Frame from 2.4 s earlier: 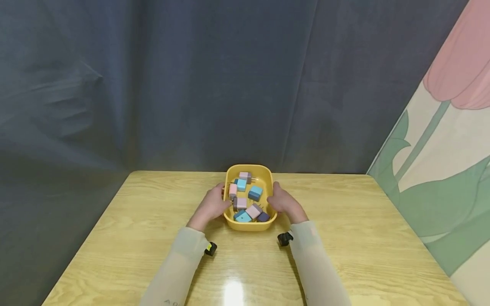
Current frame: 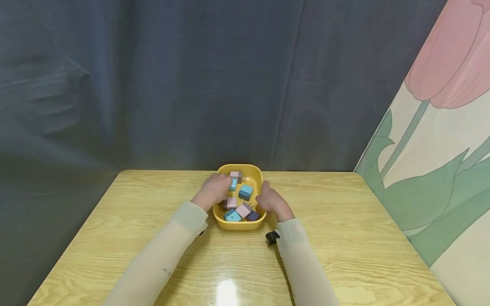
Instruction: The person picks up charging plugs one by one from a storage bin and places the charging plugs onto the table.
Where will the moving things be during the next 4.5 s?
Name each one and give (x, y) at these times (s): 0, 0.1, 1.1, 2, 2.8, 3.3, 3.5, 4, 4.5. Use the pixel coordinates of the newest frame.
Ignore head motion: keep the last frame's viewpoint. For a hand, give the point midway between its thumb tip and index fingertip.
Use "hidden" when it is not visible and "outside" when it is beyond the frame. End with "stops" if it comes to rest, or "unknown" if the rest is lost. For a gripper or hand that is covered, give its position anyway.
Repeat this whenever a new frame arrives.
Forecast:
left hand: (233, 193) (233, 193) (238, 195) (245, 191) (246, 196) (246, 201) (248, 200) (246, 184) (236, 188)

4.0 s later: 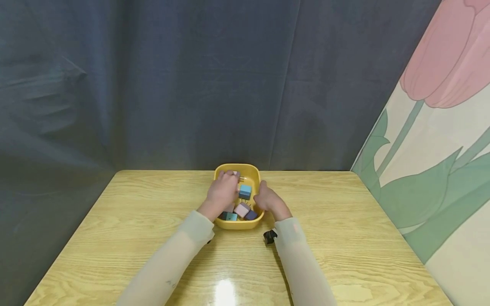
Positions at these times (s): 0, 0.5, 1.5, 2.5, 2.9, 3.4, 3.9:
light pink charging plug: hidden (227, 187) (202, 205) (199, 242) (203, 245) stops
left hand: (243, 184) (233, 188) (208, 204) (203, 243) (209, 246) stops

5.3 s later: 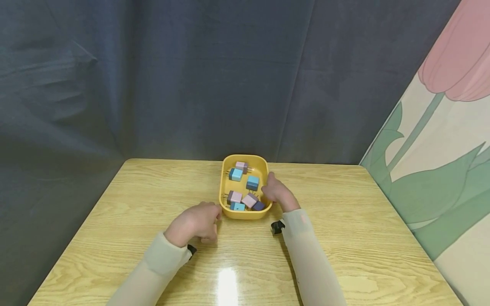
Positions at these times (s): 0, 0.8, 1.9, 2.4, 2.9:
left hand: (219, 229) (232, 217) (249, 193) stops

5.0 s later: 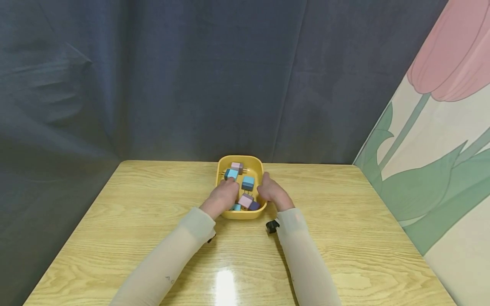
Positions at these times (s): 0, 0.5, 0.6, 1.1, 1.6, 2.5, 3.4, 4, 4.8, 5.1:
lilac and gray charging plug: hidden hidden hidden hidden (235, 192) (233, 190) (232, 202) (232, 208) (235, 228) (235, 239)
left hand: (241, 194) (241, 195) (241, 194) (240, 194) (241, 192) (241, 190) (239, 201) (239, 209) (238, 229) (236, 236)

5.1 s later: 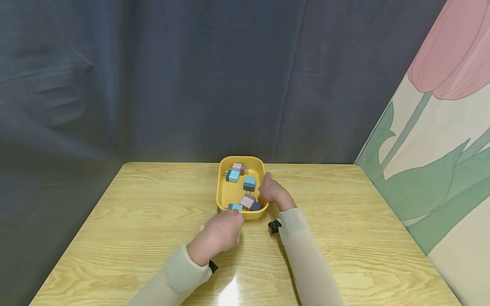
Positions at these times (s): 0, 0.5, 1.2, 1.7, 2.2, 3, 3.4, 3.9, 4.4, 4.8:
left hand: (238, 235) (243, 238) (243, 234) (241, 233) (233, 237) (239, 234) (238, 235) (241, 222) (222, 183) (227, 186)

